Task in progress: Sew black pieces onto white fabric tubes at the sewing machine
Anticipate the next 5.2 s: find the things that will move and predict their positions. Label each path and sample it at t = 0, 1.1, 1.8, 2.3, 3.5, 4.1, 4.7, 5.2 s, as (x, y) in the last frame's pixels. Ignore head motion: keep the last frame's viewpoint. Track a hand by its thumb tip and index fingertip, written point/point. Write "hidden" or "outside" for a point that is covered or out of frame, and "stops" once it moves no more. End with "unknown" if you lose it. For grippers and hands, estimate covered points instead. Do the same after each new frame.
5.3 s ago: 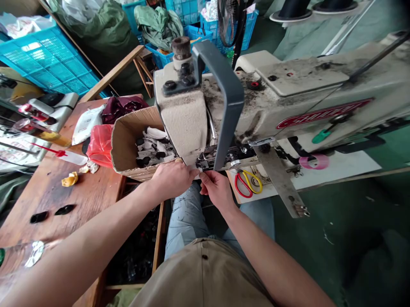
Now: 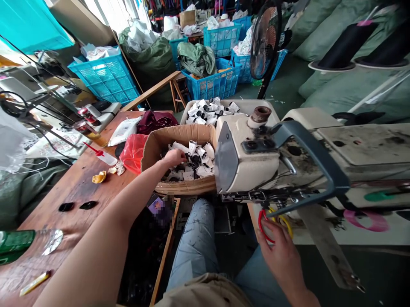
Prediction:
white fabric tube: hidden (197, 303) (176, 306) (152, 306) outside outside (215, 306) outside
small black piece: hidden hidden hidden hidden (201, 269) (228, 286) (226, 273) (220, 290)
left hand: (188, 153)/(185, 155) (202, 297)/(203, 274) (177, 300)/(178, 301) (146, 296)/(151, 293) (205, 304)/(204, 299) outside (219, 293)/(218, 290) (214, 304)/(221, 304)
right hand: (258, 230)/(259, 223) (205, 282)/(216, 296) (181, 290)/(187, 297) (153, 250)/(154, 249) (207, 265)/(196, 259) (236, 298)/(228, 287) (235, 276)/(234, 276) (226, 286)/(225, 295)

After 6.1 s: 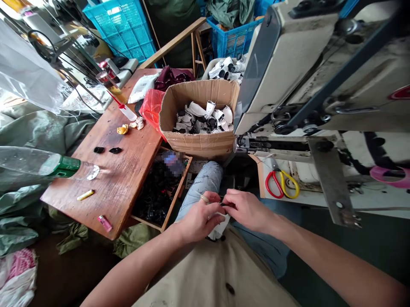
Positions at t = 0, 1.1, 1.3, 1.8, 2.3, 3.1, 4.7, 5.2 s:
white fabric tube: (219, 226) (225, 235) (226, 234) (219, 228) (221, 224) (224, 218) (226, 144) (231, 152)
small black piece: (224, 204) (233, 209) (233, 206) (223, 205) (227, 202) (226, 196) hidden hidden
left hand: (222, 216)/(223, 216) (245, 227)/(226, 213) (240, 228)/(224, 213) (223, 216)/(221, 210) (226, 211)/(219, 212) (223, 197)/(218, 204) (235, 139)/(227, 141) (235, 143)/(227, 144)
right hand: (224, 206)/(226, 211) (235, 222)/(237, 222) (233, 225)/(248, 228) (227, 209)/(227, 212) (229, 207)/(229, 212) (232, 199)/(232, 208) (243, 142)/(235, 155) (242, 146)/(237, 156)

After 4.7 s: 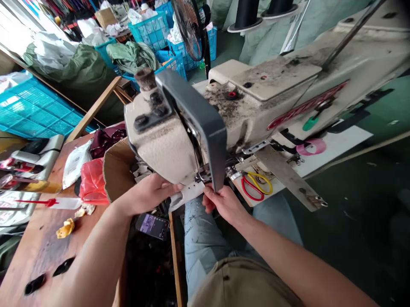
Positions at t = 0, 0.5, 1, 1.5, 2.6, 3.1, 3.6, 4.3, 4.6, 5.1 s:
white fabric tube: (187, 194) (198, 196) (194, 194) (187, 199) (195, 197) (188, 200) (188, 198) (197, 193) (190, 197) (188, 195)
left hand: (191, 189)/(188, 189) (197, 185)/(191, 186) (195, 184)/(196, 189) (195, 179)/(196, 174) (195, 185)/(191, 190) (202, 187)/(199, 193) (199, 181)/(200, 197) (197, 186)/(192, 183) (196, 185)/(191, 191) unknown
right hand: (201, 185)/(203, 196) (203, 185)/(206, 196) (203, 181)/(209, 197) (203, 189)/(201, 191) (201, 183)/(203, 193) (201, 185)/(203, 192) (208, 183)/(204, 191) (203, 186)/(204, 193) (206, 190)/(201, 187) (203, 194)/(203, 196)

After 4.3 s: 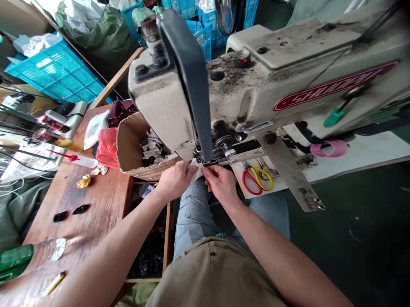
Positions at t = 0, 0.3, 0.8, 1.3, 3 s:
white fabric tube: (195, 172) (188, 175) (186, 172) (189, 174) (184, 173)

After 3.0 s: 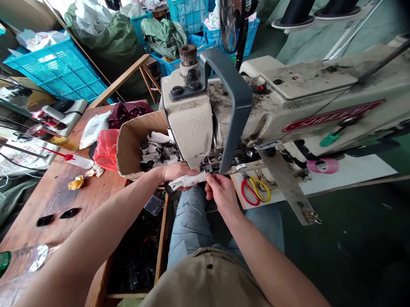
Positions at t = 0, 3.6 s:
white fabric tube: (187, 181) (173, 221)
left hand: (205, 171)/(194, 186) (182, 216)/(185, 203)
right hand: (206, 172)/(206, 184) (247, 203)/(241, 194)

